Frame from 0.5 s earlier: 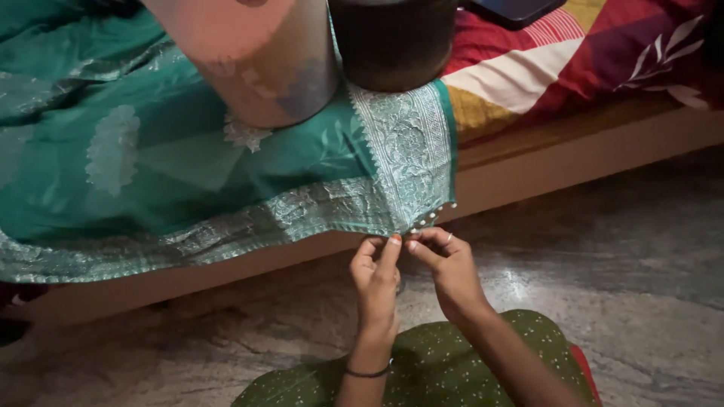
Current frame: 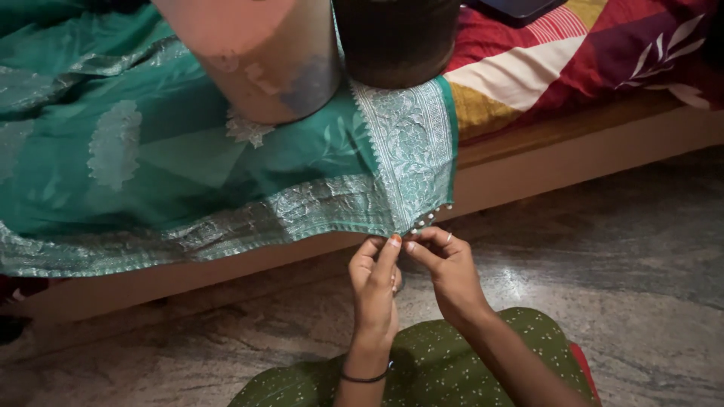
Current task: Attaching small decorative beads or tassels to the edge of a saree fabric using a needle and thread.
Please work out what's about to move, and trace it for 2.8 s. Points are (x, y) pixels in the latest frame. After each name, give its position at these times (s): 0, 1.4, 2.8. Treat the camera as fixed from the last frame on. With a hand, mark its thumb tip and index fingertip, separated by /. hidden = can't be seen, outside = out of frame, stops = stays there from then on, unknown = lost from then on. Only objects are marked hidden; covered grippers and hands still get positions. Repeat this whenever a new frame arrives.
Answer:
left hand: (393, 240)/(401, 241) (392, 239)/(395, 243) (372, 235)/(401, 232)
right hand: (409, 246)/(407, 241) (412, 251)/(410, 244) (415, 251)/(422, 244)

